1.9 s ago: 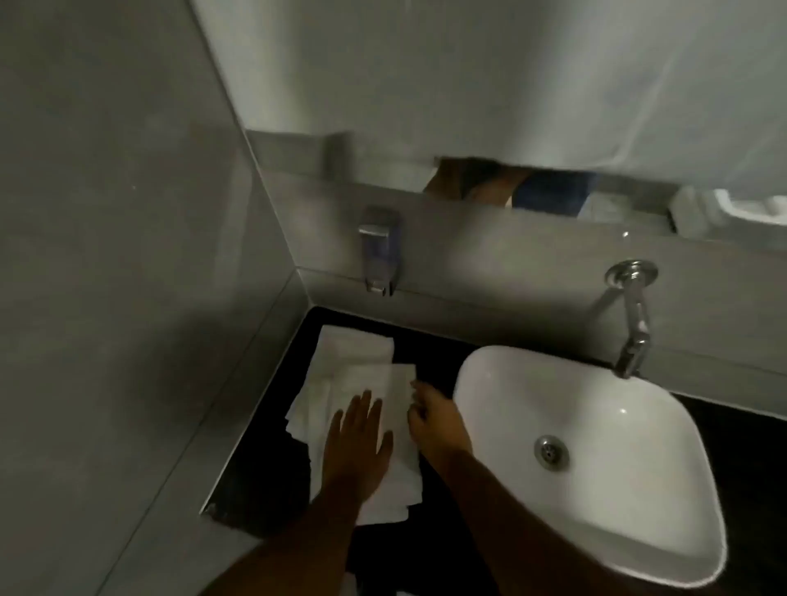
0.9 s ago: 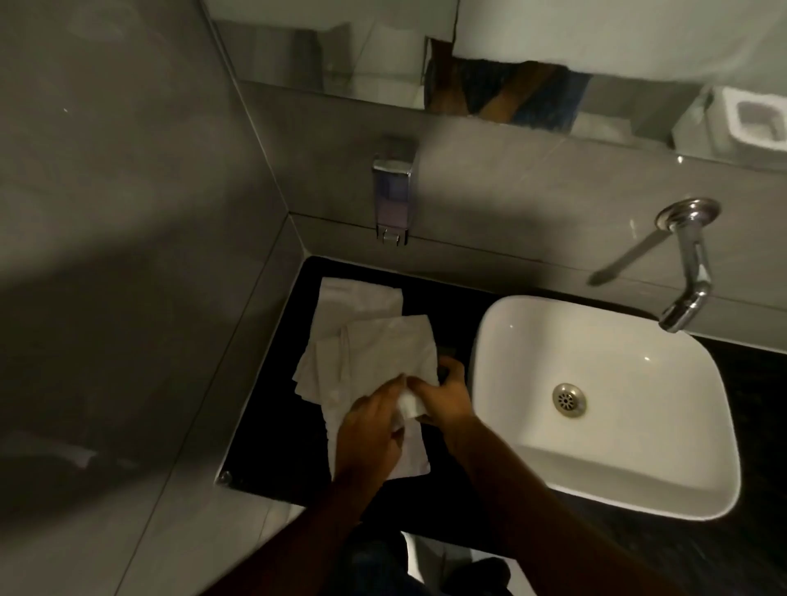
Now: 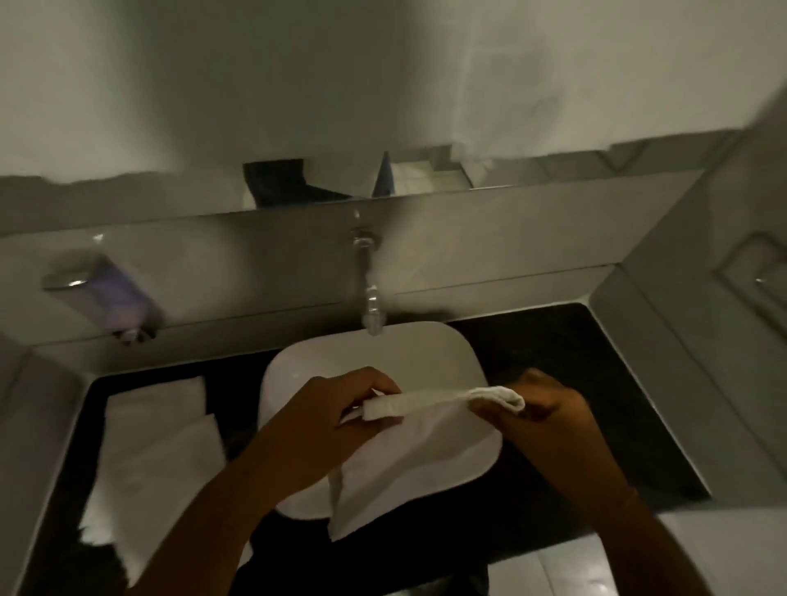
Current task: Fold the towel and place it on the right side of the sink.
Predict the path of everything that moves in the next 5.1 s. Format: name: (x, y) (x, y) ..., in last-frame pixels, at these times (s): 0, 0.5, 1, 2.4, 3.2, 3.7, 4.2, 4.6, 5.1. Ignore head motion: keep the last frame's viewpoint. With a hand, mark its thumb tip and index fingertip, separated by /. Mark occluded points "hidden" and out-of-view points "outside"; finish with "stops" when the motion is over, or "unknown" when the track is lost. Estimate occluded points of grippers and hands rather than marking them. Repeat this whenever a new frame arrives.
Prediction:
white hand towel: (412, 442) (639, 330) (564, 413) (560, 406) (556, 416) (565, 431) (571, 431) (576, 441) (565, 434)
left hand: (398, 414)/(403, 404) (585, 359)/(587, 341) (543, 476)/(539, 486) (550, 472)/(546, 460) (564, 454)/(550, 443) (543, 475)/(545, 456) (564, 460)/(550, 440) (560, 453)/(544, 444) (567, 457)/(555, 447)
right hand: (477, 402)/(484, 411) (680, 345)/(671, 337) (598, 465)/(590, 463) (579, 460)/(570, 449) (581, 464)/(577, 442) (572, 465)/(564, 451) (586, 455)/(570, 438) (579, 448)/(572, 423) (577, 466)/(571, 441)

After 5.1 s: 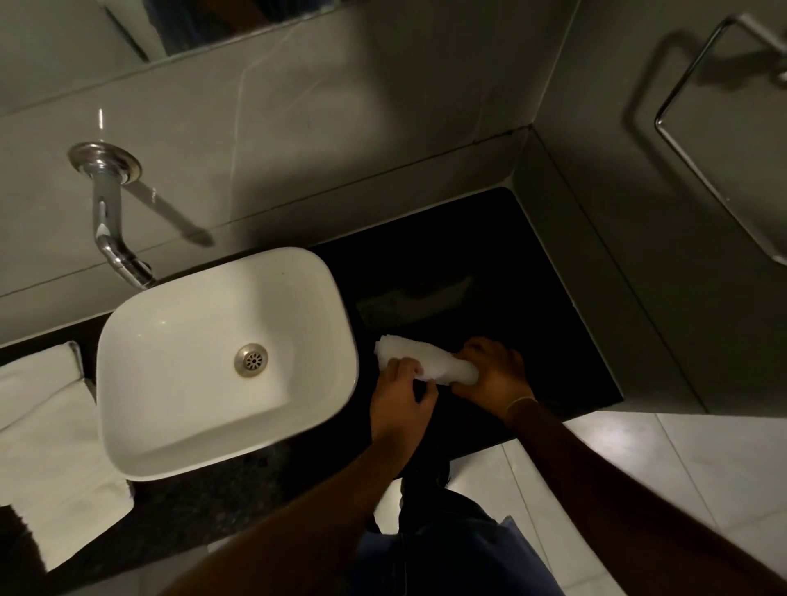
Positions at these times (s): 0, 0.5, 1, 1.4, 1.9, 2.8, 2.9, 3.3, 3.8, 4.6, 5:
white hand towel: (425, 361) (431, 374) (435, 364) (494, 253) (514, 219) stops
white hand towel: (61, 472) (61, 472) (61, 472) (61, 472) (61, 472) (61, 472) (61, 472) (61, 472) (7, 494) (7, 483) outside
left hand: (431, 384)/(420, 375) (448, 386)/(437, 383) (445, 377)/(443, 377) (408, 400)/(407, 394) (376, 416)/(383, 410) (375, 396)/(392, 373) (352, 391)/(365, 369) (167, 398)/(136, 365) (97, 562)/(86, 522) (47, 549)/(54, 523) (54, 533)/(41, 498)
right hand: (453, 388)/(456, 360) (444, 405)/(455, 383) (451, 414)/(465, 374) (497, 283)/(517, 263) (517, 250)/(534, 226) (475, 292)/(464, 256) (464, 288)/(457, 254) (264, 310)/(244, 291) (59, 550)/(59, 549) (83, 504)/(80, 496) (27, 532)/(37, 518)

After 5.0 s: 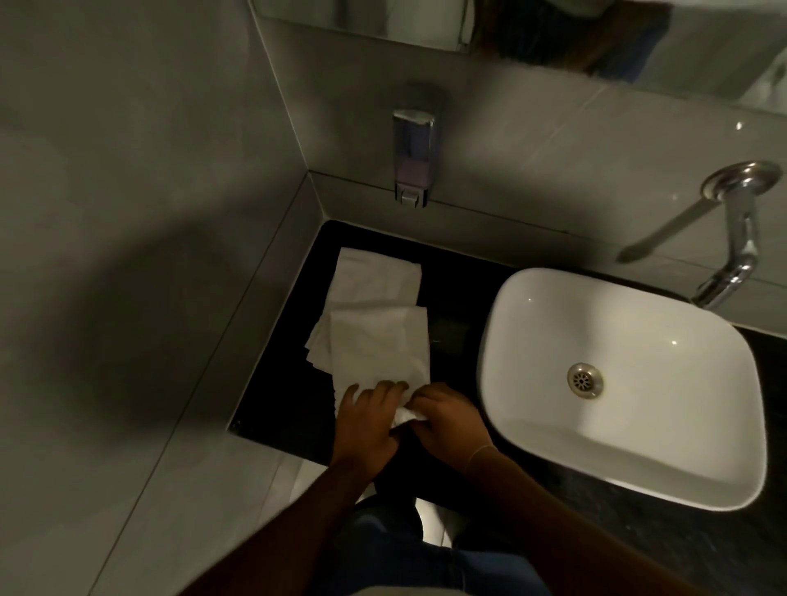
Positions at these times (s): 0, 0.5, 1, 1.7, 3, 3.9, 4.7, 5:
white hand towel: (380, 361) (389, 399) (389, 401) (391, 395) (394, 440) (426, 437) outside outside
left hand: (404, 430)/(402, 392) (358, 485)/(376, 449) (360, 438)/(358, 426) (368, 447)/(373, 418) (402, 438)/(388, 426) (427, 407)/(442, 412) outside outside
right hand: (410, 423)/(409, 413) (429, 462)/(427, 447) (426, 439)/(431, 415) (408, 438)/(407, 423) (417, 475)/(419, 430) (434, 466)/(441, 447) outside outside

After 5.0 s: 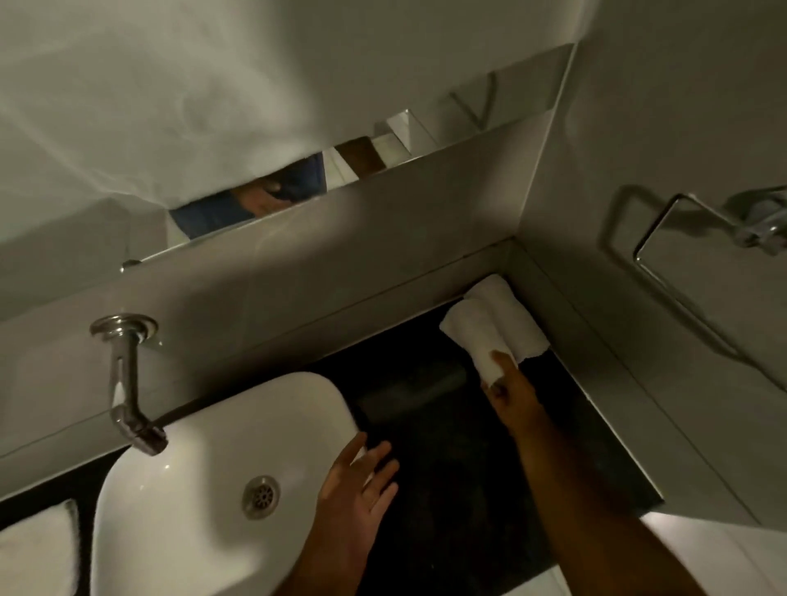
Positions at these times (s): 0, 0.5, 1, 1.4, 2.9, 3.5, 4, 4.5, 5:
white hand towel: (477, 340) (449, 336) (470, 324) (456, 315) hidden (483, 321) (487, 316) (484, 324) (457, 345)
left hand: (370, 458)/(371, 438) (361, 456)/(366, 441) (356, 473)/(364, 473) (341, 503)/(350, 511) (363, 540)/(378, 548) (374, 543)/(388, 552) (390, 535)/(404, 551) (370, 531)/(387, 546) (221, 510)/(193, 479)
right hand: (500, 352)/(497, 363) (463, 349)/(475, 362) (490, 333)/(538, 370) (452, 370)/(450, 355) unknown

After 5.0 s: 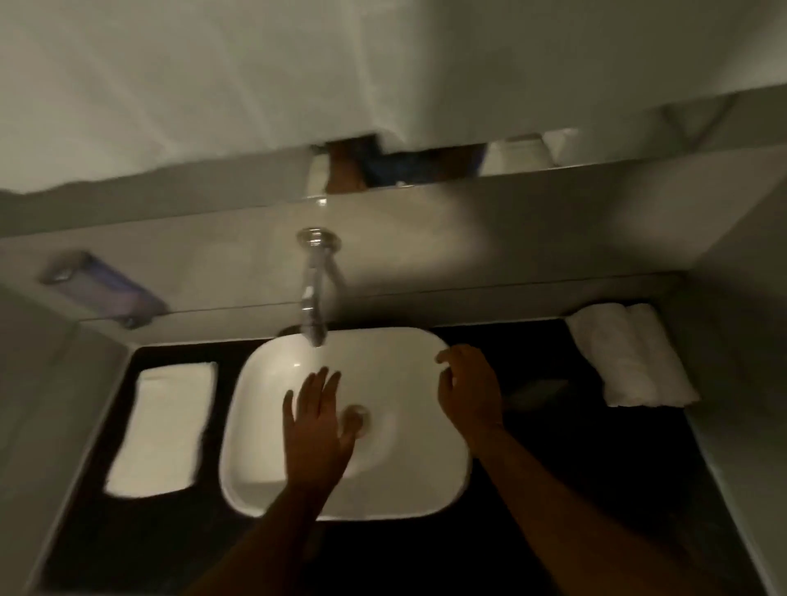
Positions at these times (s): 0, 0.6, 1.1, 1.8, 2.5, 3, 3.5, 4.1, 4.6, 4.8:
white hand towel: (164, 429) (164, 429) (183, 449) (198, 474) (191, 466) (193, 476) (193, 485) (186, 485) (176, 517) (171, 526)
left hand: (354, 410)/(339, 378) (162, 506)/(161, 466) (171, 504)/(184, 487) (139, 525)/(152, 509) (157, 518)/(165, 501) (154, 522)/(164, 501) (156, 535)/(156, 502) (124, 484)/(123, 473) (142, 499)/(162, 500) (121, 487)/(157, 500)
right hand: (452, 374)/(443, 362) (168, 475)/(168, 480) (177, 507)/(178, 468) (203, 498)/(222, 493) (192, 521)/(191, 502) (179, 490)/(181, 485) (180, 502)/(193, 483) (164, 488)/(182, 469) (162, 529)/(186, 511) (135, 540)/(149, 533)

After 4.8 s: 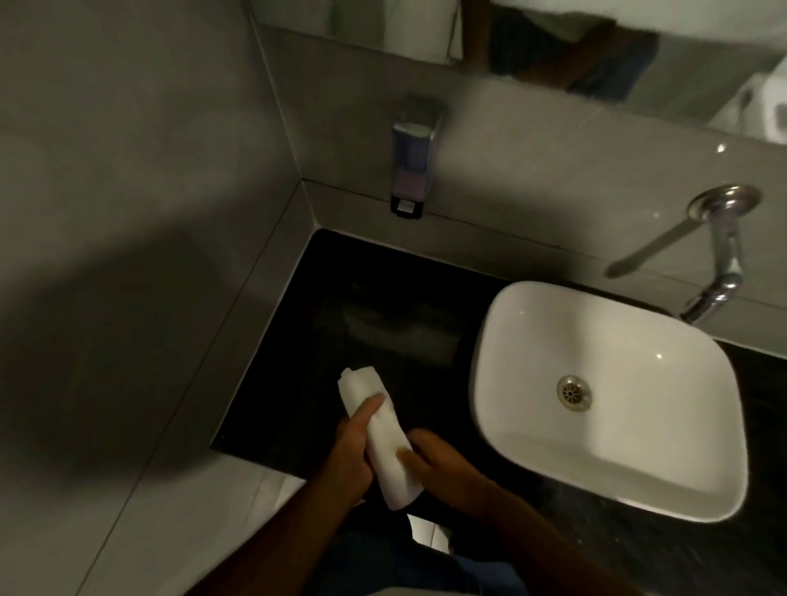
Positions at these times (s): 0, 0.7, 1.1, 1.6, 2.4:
white hand towel: (380, 436) (700, 436) outside outside outside
left hand: (382, 392)/(375, 408) (743, 417)/(694, 404) outside/(785, 438) (736, 454)/(722, 429) (765, 483)/(764, 456)
right hand: (398, 452)/(398, 446) (701, 497)/(738, 463) outside outside outside

